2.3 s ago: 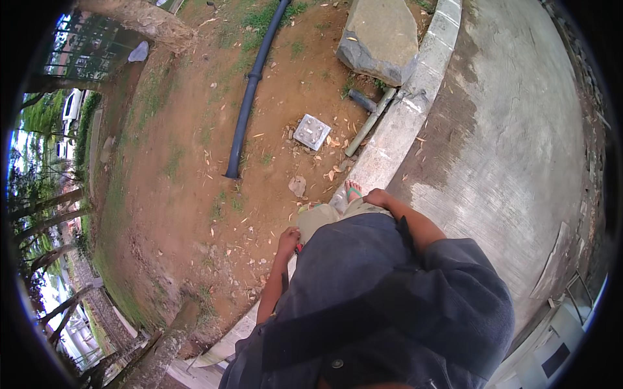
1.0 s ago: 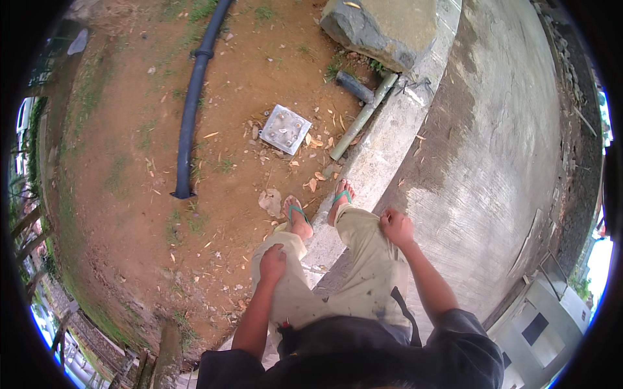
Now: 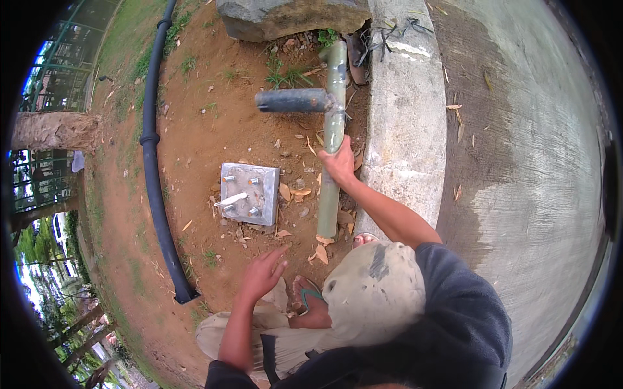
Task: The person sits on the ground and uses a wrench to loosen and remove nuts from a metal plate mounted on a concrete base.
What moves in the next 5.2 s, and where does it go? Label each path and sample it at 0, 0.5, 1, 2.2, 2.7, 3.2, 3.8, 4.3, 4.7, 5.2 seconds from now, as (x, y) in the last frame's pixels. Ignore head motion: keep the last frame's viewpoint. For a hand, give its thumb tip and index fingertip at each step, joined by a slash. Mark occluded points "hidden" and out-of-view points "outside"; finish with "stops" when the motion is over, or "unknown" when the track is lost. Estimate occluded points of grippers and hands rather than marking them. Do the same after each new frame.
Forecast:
green and grey T-shaped metal pipe: (334, 126) (301, 131) stops
flat blue wrench: hidden hidden hidden (350, 107) (301, 236) (305, 236) (298, 238) (289, 228) (288, 225) (299, 213)
rusty flat wrench with string: (357, 58) (357, 58) (347, 38) (332, 114) (293, 253) (290, 262) (265, 272) (267, 261) (255, 253) hidden
tangled black rubber strap: (391, 35) (391, 35) (391, 35) (372, 50) (332, 171) (341, 190) stops
left hand: (283, 262)/(283, 246) (280, 254)/(278, 240) (270, 275)/(267, 263) (291, 259)/(289, 247) (302, 231)/(303, 232) (304, 240)/(303, 239) (260, 260)/(260, 261) (264, 244)/(265, 244) (254, 234)/(252, 236) (292, 203)/(312, 206)
right hand: (321, 149)/(339, 138) (354, 68)/(358, 54) (354, 56)/(358, 43) (353, 118)/(358, 104) (316, 257)/(307, 238) (306, 237)/(304, 239) (298, 237)/(298, 237) (293, 232)/(292, 232) (289, 224)/(290, 227) (304, 212)/(307, 213)

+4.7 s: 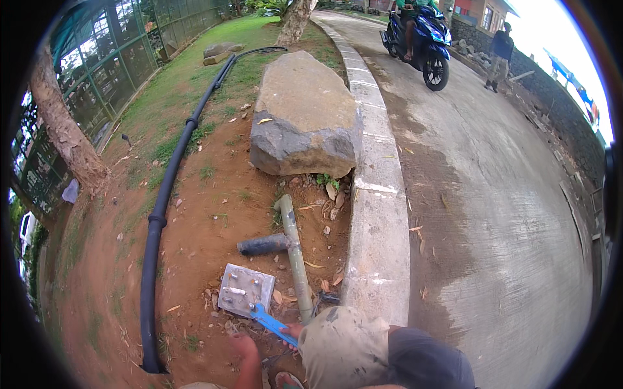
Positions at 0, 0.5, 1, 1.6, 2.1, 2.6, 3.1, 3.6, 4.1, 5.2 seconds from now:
flat blue wrench: (274, 325) (286, 315) (284, 296) (235, 290) (230, 306) (272, 337) (273, 335) (255, 336) (249, 334) (249, 327)
tangled black rubber strap: (328, 299) (328, 299) (324, 308) (408, 227) (353, 158) (343, 212) stops
left hand: (239, 332)/(236, 334) (280, 306)/(297, 312) (279, 283)/(287, 283) (218, 283)/(227, 279) (215, 300)/(223, 298) (261, 326)/(267, 327) (269, 323)/(273, 328) (258, 326)/(257, 329) (253, 325)/(253, 327) (247, 328)/(250, 340)
right hand: (276, 323)/(276, 327) (292, 312)/(293, 315) (325, 312)/(331, 316) (419, 231)/(414, 226) (364, 154)/(362, 132) (277, 329)/(278, 322) (276, 344)/(272, 343) (257, 352)/(256, 352) (247, 350)/(245, 351) (244, 345)/(241, 349)

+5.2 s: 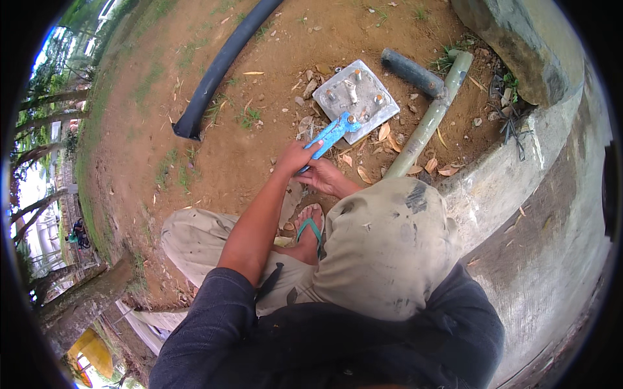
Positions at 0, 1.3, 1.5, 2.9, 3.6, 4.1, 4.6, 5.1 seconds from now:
flat blue wrench: (324, 142) (316, 162) (324, 128) (347, 112) (318, 141) (315, 138) (313, 133) (324, 149)
left hand: (321, 142)/(312, 154) (310, 138)/(307, 150) (303, 130)/(300, 141) (321, 114)/(314, 122) (282, 132)/(285, 134) (293, 136)/(287, 150) (286, 142)/(277, 151) (314, 148)/(301, 166)
right hand: (303, 157)/(295, 158) (420, 247)/(436, 240) (419, 254)/(436, 251) (476, 251)/(463, 236) (298, 150)/(295, 151) (295, 148)/(290, 150) (289, 147)/(283, 149) (304, 159)/(305, 168)

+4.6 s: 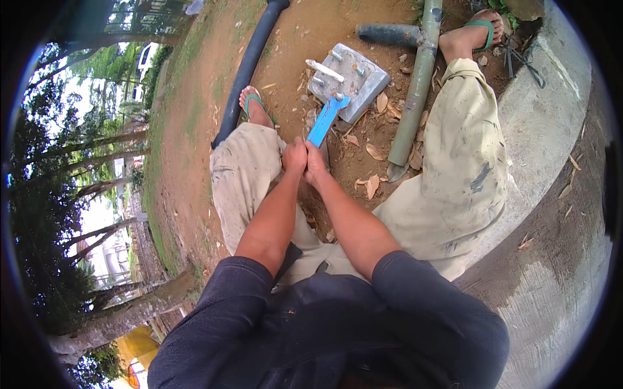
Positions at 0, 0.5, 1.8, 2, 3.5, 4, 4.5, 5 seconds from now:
flat blue wrench: (322, 124) (330, 134) (338, 134) (334, 133) (351, 137) (349, 141) hidden hidden
rusty flat wrench with string: (302, 128) (302, 128) (302, 128) (302, 128) (316, 138) (326, 152) (326, 152) (329, 136)
left hand: (296, 136)/(295, 148) (318, 135)/(311, 155) (333, 135)/(339, 153) (328, 136)/(337, 152) (339, 145)/(322, 138) (331, 143)/(331, 142) (344, 131)/(350, 133) (349, 126)/(348, 120)
right hand: (300, 140)/(295, 143) (313, 147)/(314, 156) (324, 146)/(324, 155) (320, 145)/(320, 154) (350, 166)/(365, 173) (350, 154)/(362, 150) (335, 153)/(333, 166) (329, 147)/(327, 156)

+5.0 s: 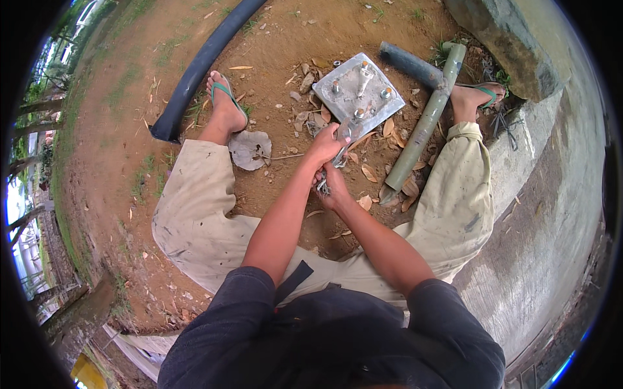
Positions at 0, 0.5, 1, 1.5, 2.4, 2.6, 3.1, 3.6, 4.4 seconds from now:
left hand: (349, 140)/(344, 132) (353, 130)/(348, 125) (353, 131)/(345, 129) (352, 133)/(346, 133) (344, 135)/(343, 139) (343, 135)/(342, 139) (343, 135)/(343, 139) (349, 135)/(348, 141) (337, 142)/(336, 163)
right hand: (322, 157)/(320, 168) (324, 143)/(319, 151) (323, 147)/(322, 156) (326, 150)/(330, 161) (321, 147)/(319, 157) (320, 145)/(318, 156) (320, 145)/(317, 155) (325, 151)/(327, 163) (345, 146)/(327, 166)

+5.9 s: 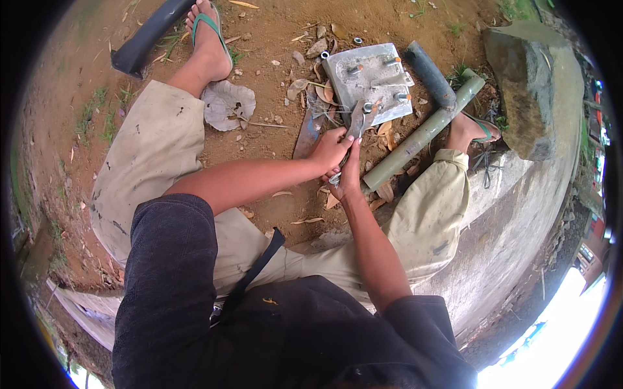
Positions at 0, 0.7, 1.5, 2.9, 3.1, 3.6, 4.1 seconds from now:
rusty flat wrench with string: (351, 136) (428, 185) (383, 172) (393, 162) (393, 157) (393, 158) (398, 131)
left hand: (351, 135)/(350, 138) (371, 158)/(360, 163) (358, 114)/(355, 96) (394, 125)/(382, 92) (390, 122)/(381, 91) (396, 131)/(389, 111) (394, 138)/(395, 142)
right hand: (360, 140)/(335, 157) (415, 202)/(408, 213) (375, 187)/(377, 187) (380, 177)/(383, 178) (379, 171)/(383, 174) (380, 171)/(385, 173) (394, 151)/(402, 155)

